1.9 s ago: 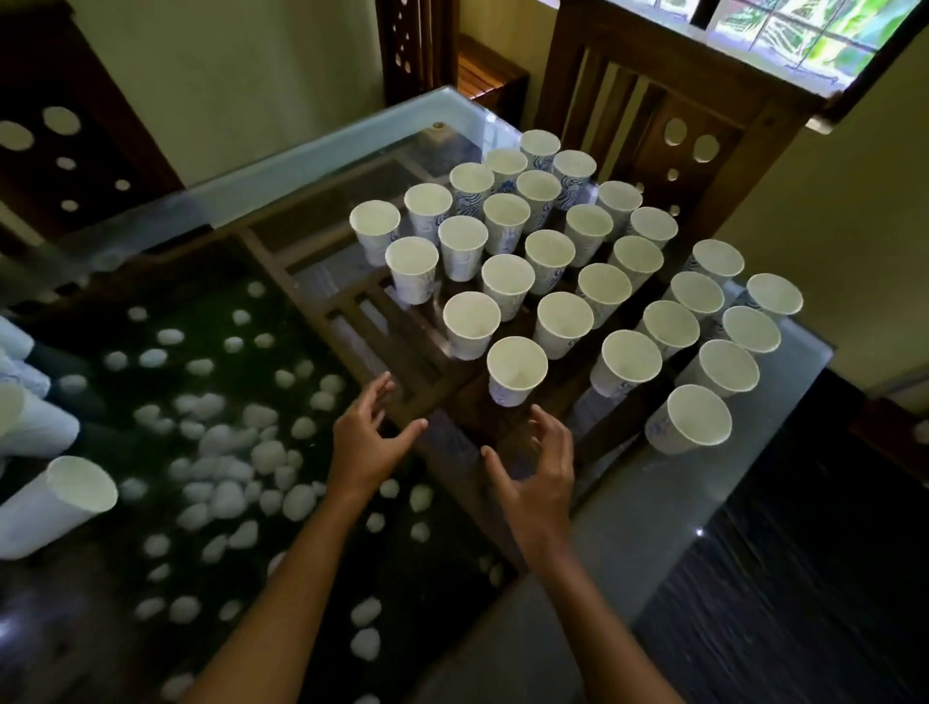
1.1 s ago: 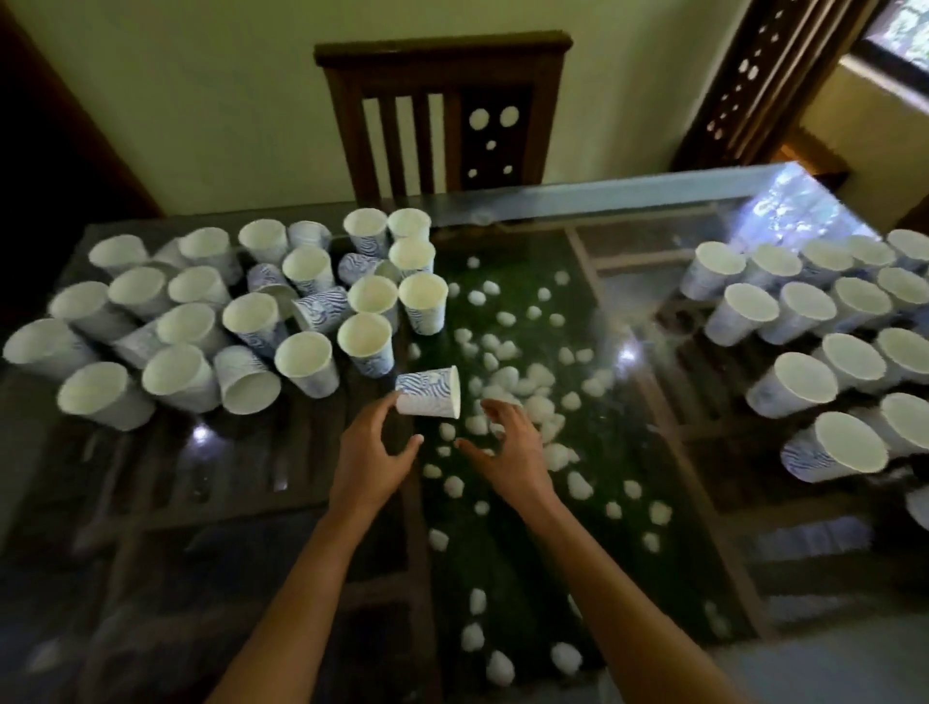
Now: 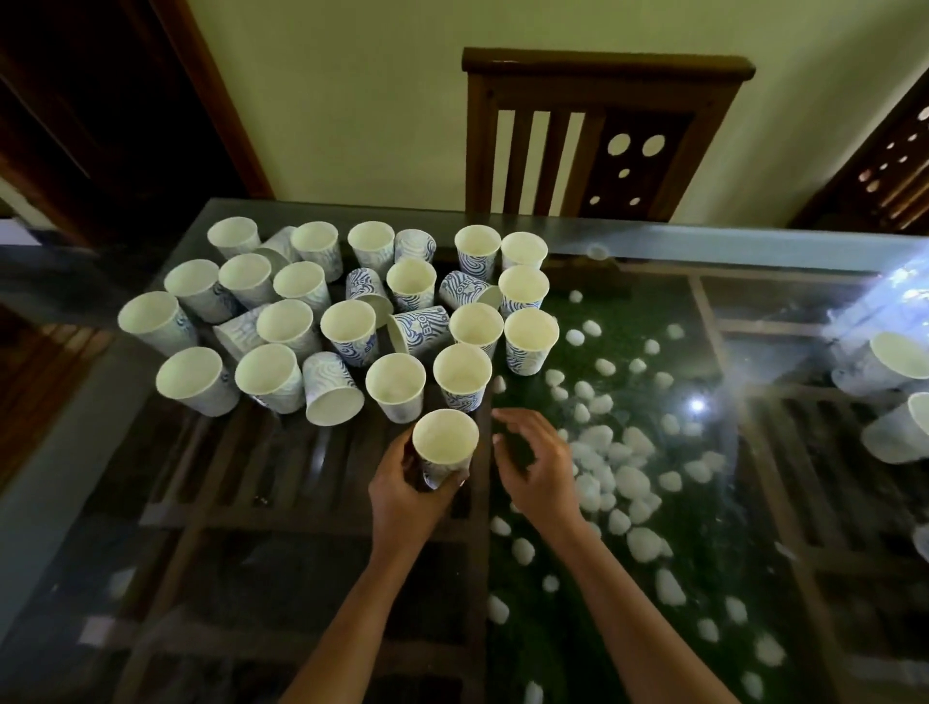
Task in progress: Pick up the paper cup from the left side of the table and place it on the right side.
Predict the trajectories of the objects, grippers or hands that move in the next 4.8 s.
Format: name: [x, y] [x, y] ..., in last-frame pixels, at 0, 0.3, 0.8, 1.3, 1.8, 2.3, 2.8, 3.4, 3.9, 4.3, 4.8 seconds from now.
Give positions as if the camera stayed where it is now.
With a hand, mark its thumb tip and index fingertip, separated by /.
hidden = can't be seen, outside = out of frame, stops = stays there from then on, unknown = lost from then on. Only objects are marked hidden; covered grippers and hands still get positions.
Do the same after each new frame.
white paper cup with blue pattern: [444, 444] [425, 437] [424, 428] [457, 473] [713, 609] outside outside outside stops
white paper cup with blue pattern: [462, 376] [462, 376] [462, 376] [538, 450] [854, 695] outside outside outside stops
left hand: [463, 474]/[430, 430] [447, 465]/[404, 421] [443, 459]/[401, 414] [480, 512]/[438, 455] [727, 670]/[692, 572] outside outside outside [379, 661]/[375, 593] [213, 573]/[202, 516] [187, 436]/[169, 400]
right hand: [493, 438]/[492, 411] [449, 418]/[489, 379] [442, 397]/[478, 363] [513, 480]/[561, 431] outside/[886, 684] outside outside outside outside/[530, 628] [319, 577]/[346, 497] [252, 433]/[297, 373]

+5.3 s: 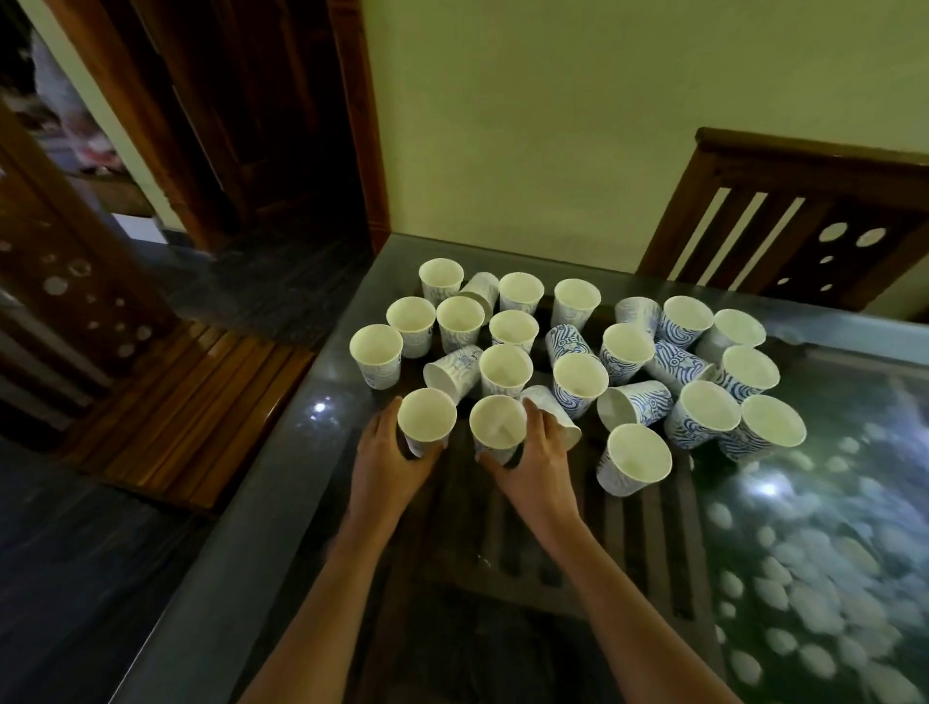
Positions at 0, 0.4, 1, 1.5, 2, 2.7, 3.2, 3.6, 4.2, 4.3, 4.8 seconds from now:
white paper cup with blue pattern: [425, 421] [428, 419] [490, 513] [752, 631] outside outside stops
white paper cup with blue pattern: [498, 427] [497, 424] [586, 541] outside outside outside outside outside stops
left hand: [444, 443]/[411, 401] [449, 437]/[413, 397] [521, 558]/[476, 487] outside/[758, 602] outside outside outside outside [761, 645]/[727, 563] [691, 627]/[663, 551] [548, 494]/[544, 441]
right hand: [477, 452]/[525, 394] [472, 441]/[523, 392] [560, 580]/[615, 515] outside outside outside outside outside [836, 648]/[851, 570] [769, 631]/[787, 553] [634, 516]/[685, 462]

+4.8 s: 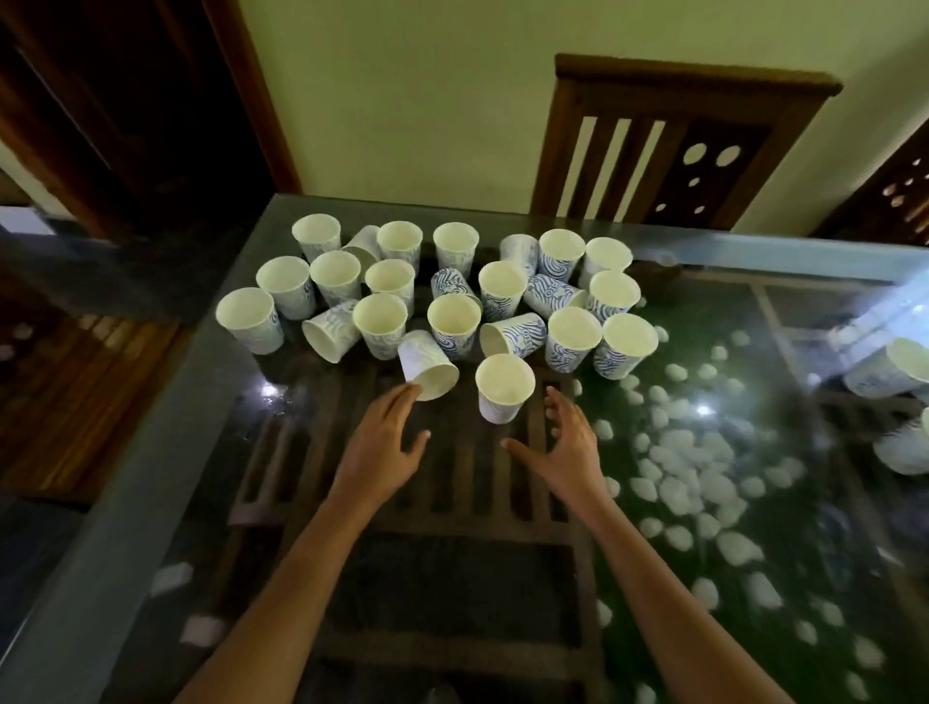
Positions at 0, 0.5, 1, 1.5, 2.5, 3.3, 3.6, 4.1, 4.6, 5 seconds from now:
white paper cup with blue pattern: [427, 364] [430, 365] [442, 393] [593, 485] outside outside stops
white paper cup with blue pattern: [504, 388] [502, 386] [523, 398] [703, 509] outside outside stops
left hand: [421, 429]/[414, 380] [397, 388]/[429, 345] [447, 430]/[429, 369] [602, 530]/[571, 456] outside [928, 613]/[894, 531] [745, 579]/[728, 521] [380, 451]/[371, 413] [338, 360]/[304, 321] [355, 349]/[312, 308]
right hand: [499, 437]/[548, 383] [479, 408]/[522, 366] [501, 427]/[546, 380] [674, 544]/[725, 486] outside outside [820, 651]/[848, 598] [459, 458]/[474, 410] [370, 374]/[410, 325] [357, 344]/[402, 303]

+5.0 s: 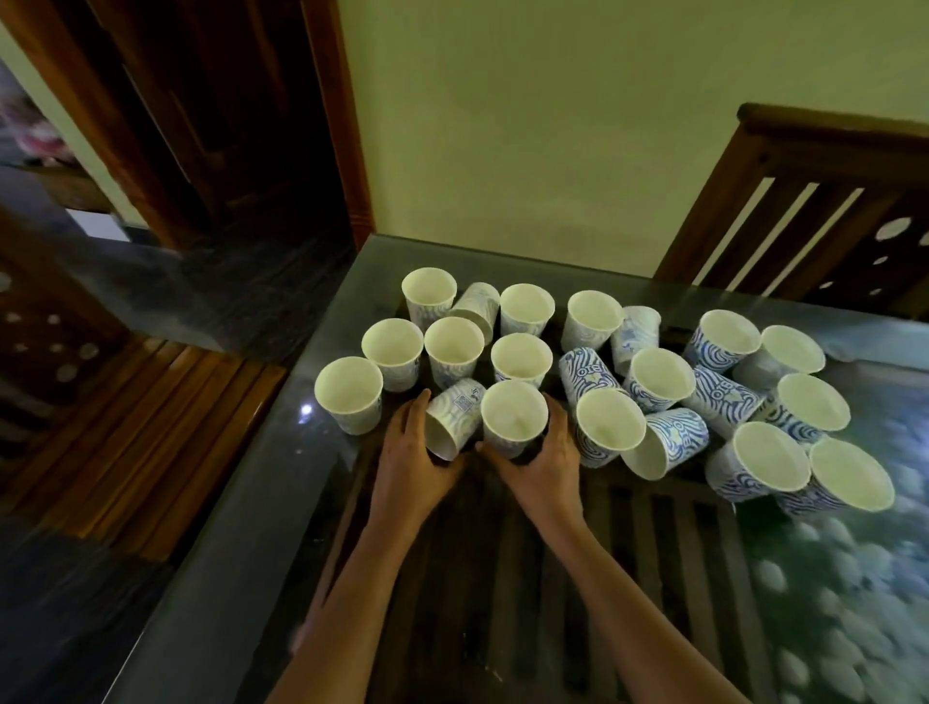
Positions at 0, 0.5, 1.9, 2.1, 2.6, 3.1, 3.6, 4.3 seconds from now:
white paper cup with blue pattern: [453, 417] [461, 478] outside outside outside outside stops
white paper cup with blue pattern: [514, 417] [537, 465] hidden hidden outside outside stops
left hand: [473, 448]/[422, 388] [499, 513]/[441, 429] outside outside outside outside outside [384, 574]/[363, 512]
right hand: [480, 445]/[536, 395] [507, 494]/[558, 438] unknown

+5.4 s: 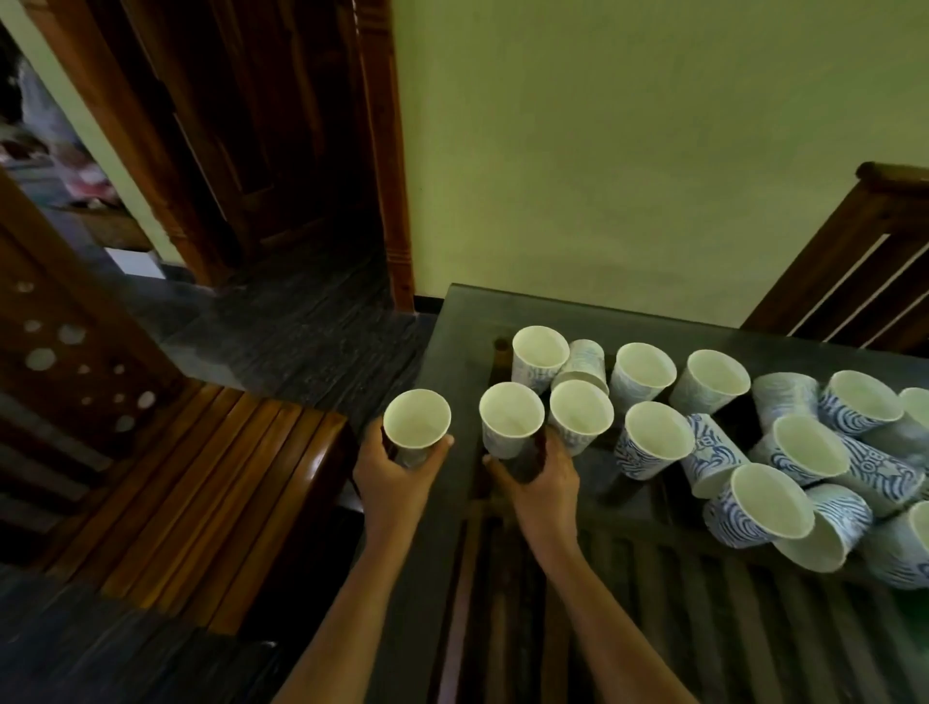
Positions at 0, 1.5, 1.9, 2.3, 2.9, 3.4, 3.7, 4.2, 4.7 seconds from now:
white paper cup with blue pattern: [415, 425] outside hidden hidden outside outside outside stops
white paper cup with blue pattern: [511, 418] outside hidden hidden outside outside outside stops
left hand: [449, 440]/[399, 413] outside unknown
right hand: [487, 456]/[535, 417] outside unknown

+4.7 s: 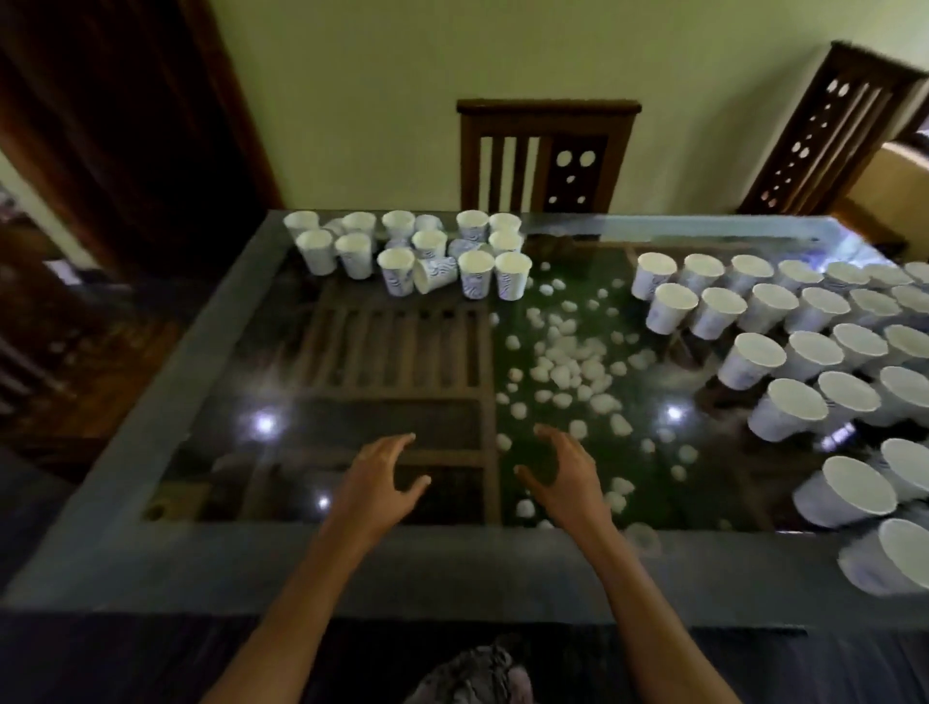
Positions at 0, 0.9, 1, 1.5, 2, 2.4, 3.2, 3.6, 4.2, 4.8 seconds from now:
white paper cup with blue pattern: [396, 270] [396, 270] [396, 270] [396, 270] [392, 266] [377, 270] [490, 305] [650, 339] [712, 357] [709, 360]
white paper cup with blue pattern: [436, 273] [436, 273] [436, 273] [436, 273] [429, 272] [420, 285] [545, 326] [700, 379] [747, 405] [743, 408]
left hand: [428, 474]/[413, 428] [292, 376]/[277, 345] [300, 352]/[288, 322] [382, 292]/[366, 267] [405, 274]/[379, 254] [392, 282]/[367, 259] [501, 331]/[484, 295] [662, 374]/[642, 335] [706, 388]/[689, 344] [621, 398]/[610, 356]
right hand: [519, 468]/[537, 424] [341, 362]/[359, 326] [343, 342]/[363, 311] [409, 293]/[427, 272] [432, 287]/[423, 254] [416, 305]/[416, 270] [521, 340]/[562, 319] [670, 392]/[718, 376] [711, 420]/[764, 407] [646, 436]/[688, 426]

